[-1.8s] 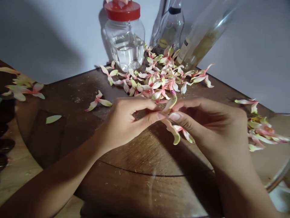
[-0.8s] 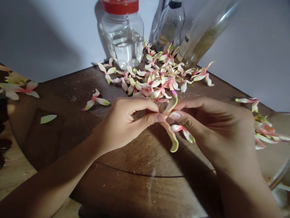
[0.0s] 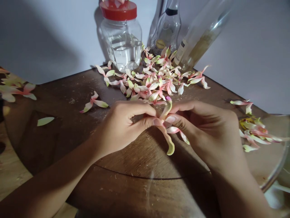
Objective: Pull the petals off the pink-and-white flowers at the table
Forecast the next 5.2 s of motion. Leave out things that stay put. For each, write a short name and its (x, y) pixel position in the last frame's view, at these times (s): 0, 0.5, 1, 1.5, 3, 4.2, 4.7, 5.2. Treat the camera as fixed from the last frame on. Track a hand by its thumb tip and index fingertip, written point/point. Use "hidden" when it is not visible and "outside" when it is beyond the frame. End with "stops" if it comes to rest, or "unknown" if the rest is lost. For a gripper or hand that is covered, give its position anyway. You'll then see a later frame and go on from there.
pink-and-white flower with magenta tip: (163, 122) (163, 120) (193, 105) (231, 107) (159, 120) (163, 119) (161, 118) (162, 112)
left hand: (164, 123)/(158, 125) (160, 118)/(157, 123) (152, 100)/(151, 106) (146, 91)/(147, 100) (159, 117)/(163, 112) (162, 118)/(173, 115) (152, 116)/(161, 112) (132, 90)/(136, 91)
right hand: (164, 119)/(164, 116) (164, 119)/(161, 116) (214, 104)/(226, 107) (215, 113)/(220, 117) (160, 119)/(163, 118) (163, 116)/(166, 117) (155, 123)/(161, 116) (171, 119)/(170, 123)

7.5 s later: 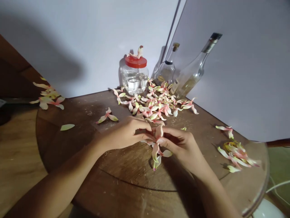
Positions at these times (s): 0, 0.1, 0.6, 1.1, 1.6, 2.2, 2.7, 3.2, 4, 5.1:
pink-and-white flower with magenta tip: (158, 138) (159, 136) (155, 135) (165, 129) (156, 128) (163, 131) (155, 132) (155, 131) (156, 131) (139, 107)
left hand: (151, 136)/(154, 137) (154, 131)/(156, 127) (160, 134)/(159, 134) (161, 136)/(163, 124) (158, 131)/(159, 120) (161, 135)/(163, 128) (155, 131)/(160, 130) (152, 126)/(155, 129) (152, 128)/(156, 129) (135, 103)/(133, 106)
right hand: (157, 140)/(156, 144) (158, 136)/(156, 135) (153, 138)/(155, 133) (169, 125)/(174, 114) (162, 134)/(162, 132) (162, 131)/(166, 127) (155, 137)/(150, 135) (157, 136)/(155, 140) (154, 138)/(152, 142) (164, 133)/(162, 144)

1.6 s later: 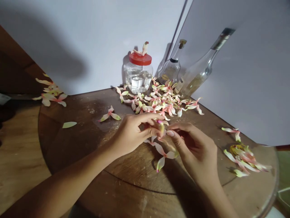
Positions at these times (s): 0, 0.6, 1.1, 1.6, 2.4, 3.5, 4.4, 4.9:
pink-and-white flower with magenta tip: (161, 129) (168, 132) (160, 133) (160, 132) (161, 132) (145, 106) (161, 130) (121, 91)
left hand: (163, 131)/(165, 120) (166, 136)/(168, 129) (160, 132)/(165, 131) (157, 126)/(160, 129) (157, 128)/(162, 130) (141, 101)/(138, 105) (156, 125)/(160, 128) (117, 87)/(121, 95)
right hand: (168, 135)/(167, 133) (168, 132)/(172, 128) (160, 138)/(154, 136) (162, 137)/(160, 141) (160, 139)/(157, 143) (170, 135)/(167, 145) (167, 137)/(171, 150) (171, 140)/(172, 150)

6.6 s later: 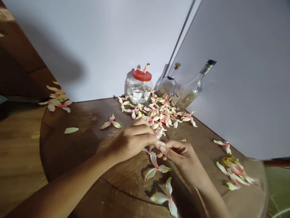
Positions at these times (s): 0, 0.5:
pink-and-white flower with magenta tip: (159, 144) (148, 123)
left hand: (156, 140)/(158, 143) (146, 120)/(145, 122)
right hand: (158, 150)/(159, 156) (165, 148)/(166, 159)

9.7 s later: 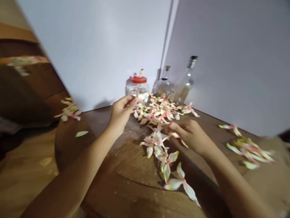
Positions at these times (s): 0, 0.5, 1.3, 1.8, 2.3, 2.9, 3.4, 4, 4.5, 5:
pink-and-white flower with magenta tip: (141, 100) (156, 115) (159, 142) hidden hidden hidden hidden hidden hidden hidden
pink flower with green-tipped petals: hidden hidden hidden (161, 131) (161, 131) (162, 118) (165, 121) (164, 117) (167, 121) (166, 127)
left hand: (139, 99)/(139, 99) (151, 116)/(150, 116) (155, 129)/(157, 129) (154, 131)/(153, 133) (157, 129)/(156, 135) (164, 126)/(161, 112) (160, 123)/(165, 121) (151, 107)/(150, 106) (159, 121)/(155, 114) (160, 124)/(161, 122)
right hand: (167, 122)/(172, 134) (164, 128)/(158, 125) (172, 118)/(170, 119) (168, 133)/(166, 129) (179, 135)/(178, 138) (165, 126)/(164, 123) (161, 132)/(165, 138) (170, 123)/(174, 133) (170, 125)/(172, 109) (168, 123)/(168, 135)

